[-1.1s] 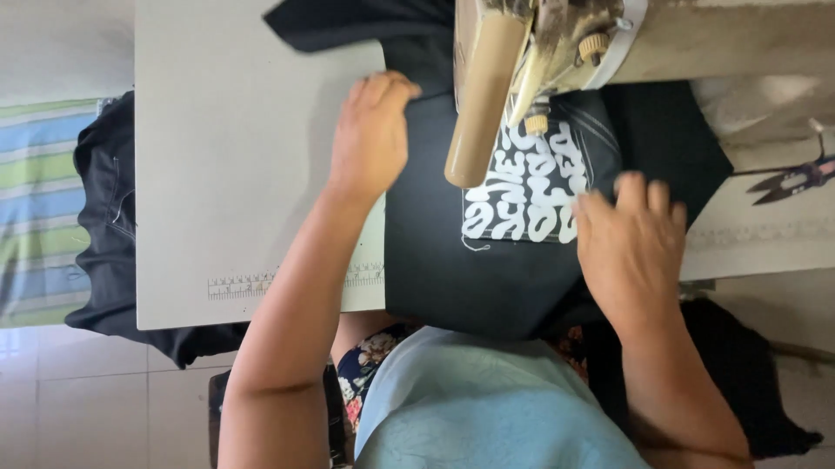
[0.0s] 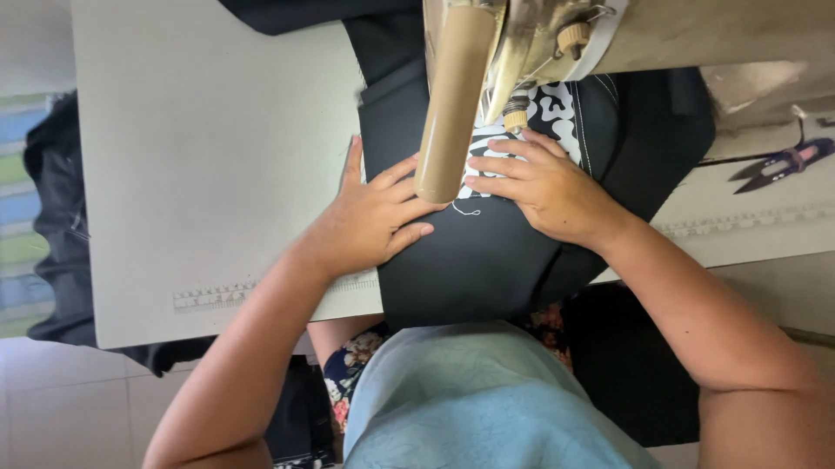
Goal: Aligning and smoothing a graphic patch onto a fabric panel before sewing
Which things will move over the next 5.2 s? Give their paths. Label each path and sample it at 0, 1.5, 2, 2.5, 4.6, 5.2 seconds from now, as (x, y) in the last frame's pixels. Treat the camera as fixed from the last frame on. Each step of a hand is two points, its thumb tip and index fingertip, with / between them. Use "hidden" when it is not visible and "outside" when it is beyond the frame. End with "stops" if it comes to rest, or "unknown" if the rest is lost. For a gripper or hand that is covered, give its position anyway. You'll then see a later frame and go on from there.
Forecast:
black garment panel with white graphic pocket: (496, 163) (436, 137) (470, 132) (466, 135) (330, 101) (250, 176)
left hand: (434, 227)/(447, 202) (400, 155)/(428, 140) (440, 54)/(452, 18) (437, 58)/(448, 19) (419, 52)/(410, 5) (261, 174)/(208, 147)
right hand: (498, 186)/(471, 184) (547, 128)/(521, 114) unknown

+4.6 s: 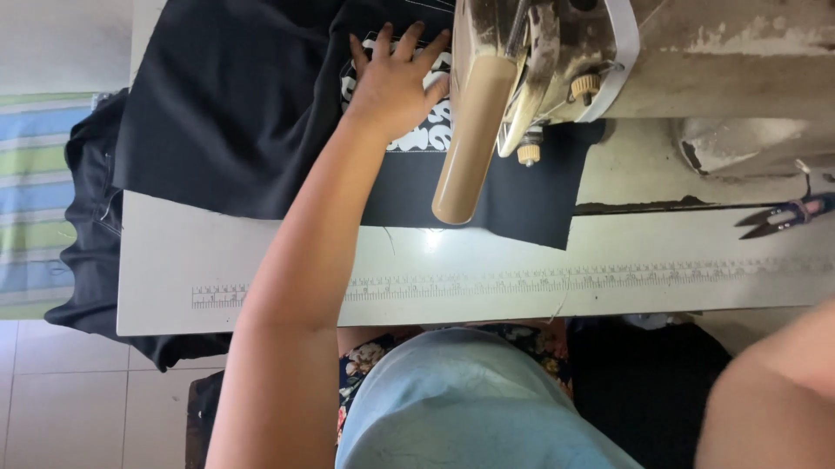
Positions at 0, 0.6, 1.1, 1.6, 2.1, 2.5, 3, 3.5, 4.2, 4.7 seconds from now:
black garment panel with white graphic pocket: (359, 111) (278, 175) (275, 221) (264, 232) (269, 232) (266, 234) (241, 232) (231, 252) (263, 205) (339, 160)
blue-handled thread snips: (787, 215) (787, 215) (617, 235) (388, 264) (406, 270) (403, 246) (403, 277) (383, 278) (554, 219) (611, 171)
left hand: (446, 71)/(442, 27) (289, 173)/(242, 144) (386, 265)/(367, 239) (364, 243)/(357, 216) (373, 244)/(364, 218) (388, 264)/(372, 230) (303, 240)/(320, 225) (279, 265)/(326, 267) (347, 268)/(348, 211) (394, 101)/(392, 61)

